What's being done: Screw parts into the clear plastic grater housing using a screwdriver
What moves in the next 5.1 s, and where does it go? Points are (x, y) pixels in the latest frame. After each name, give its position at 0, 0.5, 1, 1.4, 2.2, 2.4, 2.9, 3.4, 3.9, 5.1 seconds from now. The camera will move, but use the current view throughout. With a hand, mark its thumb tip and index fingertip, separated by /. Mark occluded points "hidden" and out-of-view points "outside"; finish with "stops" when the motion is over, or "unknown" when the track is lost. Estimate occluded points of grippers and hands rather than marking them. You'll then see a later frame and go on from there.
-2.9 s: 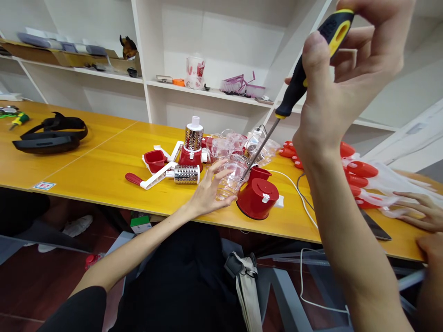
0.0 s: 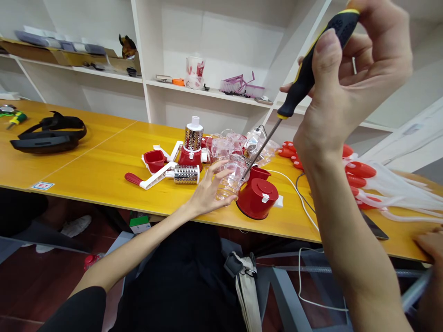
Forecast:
right hand: (330, 35)/(346, 9) (334, 44)/(337, 13) (341, 47)/(347, 14) (335, 36)/(341, 12) (324, 40)/(342, 19) (345, 43)/(345, 16) (352, 43)/(344, 21) (316, 44)/(342, 20) (317, 41)/(343, 22) (332, 35)/(353, 14)

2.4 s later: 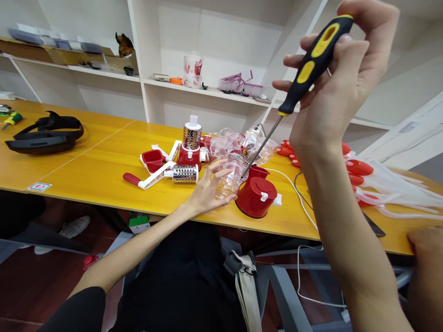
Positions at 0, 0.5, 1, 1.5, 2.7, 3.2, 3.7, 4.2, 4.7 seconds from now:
right hand: (342, 41)/(342, 14) (350, 41)/(341, 18) (313, 42)/(339, 17) (315, 38)/(340, 20) (329, 32)/(350, 11) (326, 37)/(349, 15) (326, 36)/(349, 14) (331, 34)/(333, 8) (326, 36)/(332, 11)

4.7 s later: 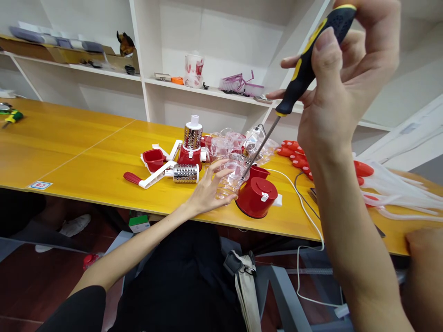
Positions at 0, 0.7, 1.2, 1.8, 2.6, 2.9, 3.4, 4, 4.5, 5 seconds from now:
black and yellow screwdriver: (300, 79) (302, 80) (306, 81) (311, 82) stops
right hand: (331, 36)/(337, 11) (330, 37)/(346, 9) (346, 42)/outside (369, 33)/(360, 7) (336, 43)/(359, 13) (353, 33)/(352, 1) (356, 37)/outside (358, 37)/outside (359, 32)/outside (360, 33)/(359, 2)

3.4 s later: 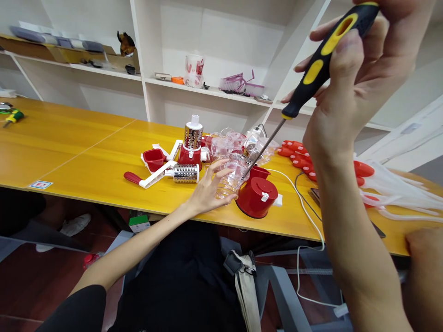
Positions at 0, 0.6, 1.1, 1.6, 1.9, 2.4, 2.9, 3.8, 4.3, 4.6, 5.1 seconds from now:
right hand: (355, 37)/outside (358, 37)/outside (358, 33)/outside (359, 34)/(358, 3) (348, 35)/(345, 7) (354, 31)/(355, 6) (334, 39)/(353, 11) unknown

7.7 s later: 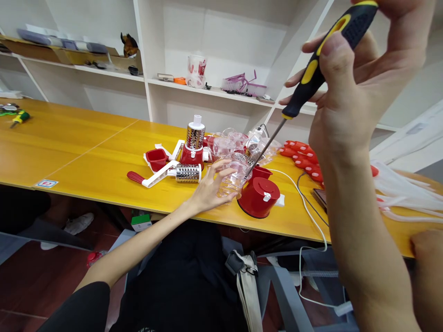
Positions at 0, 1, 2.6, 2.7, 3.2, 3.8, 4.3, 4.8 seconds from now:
black and yellow screwdriver: (311, 80) (314, 80) (352, 84) (348, 83) (304, 73) (293, 74) (290, 78) (280, 73)
clear plastic grater housing: (234, 177) (234, 177) (227, 180) stops
left hand: (238, 195)/(237, 171) (239, 195)/(237, 171) (231, 186)/(226, 167) (226, 185)/(228, 166) (228, 189)/(225, 156) stops
right hand: (330, 46)/(350, 5) (345, 41)/(367, 3) (414, 31)/outside (412, 39)/outside (326, 31)/(344, 2) (304, 28)/(306, 5) (303, 31)/(300, 2) (292, 41)/(297, 15)

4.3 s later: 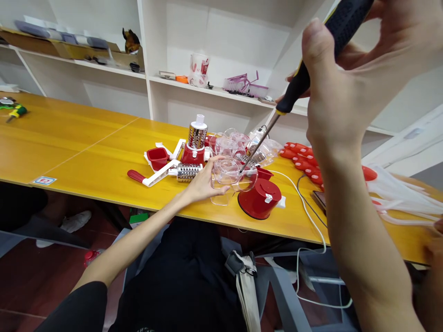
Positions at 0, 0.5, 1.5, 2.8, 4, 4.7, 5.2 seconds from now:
black and yellow screwdriver: (302, 78) (290, 73) (311, 77) (299, 73) stops
right hand: (320, 30)/(318, 0) (305, 41)/(310, 14) outside/(355, 8) outside/(323, 12) outside outside outside

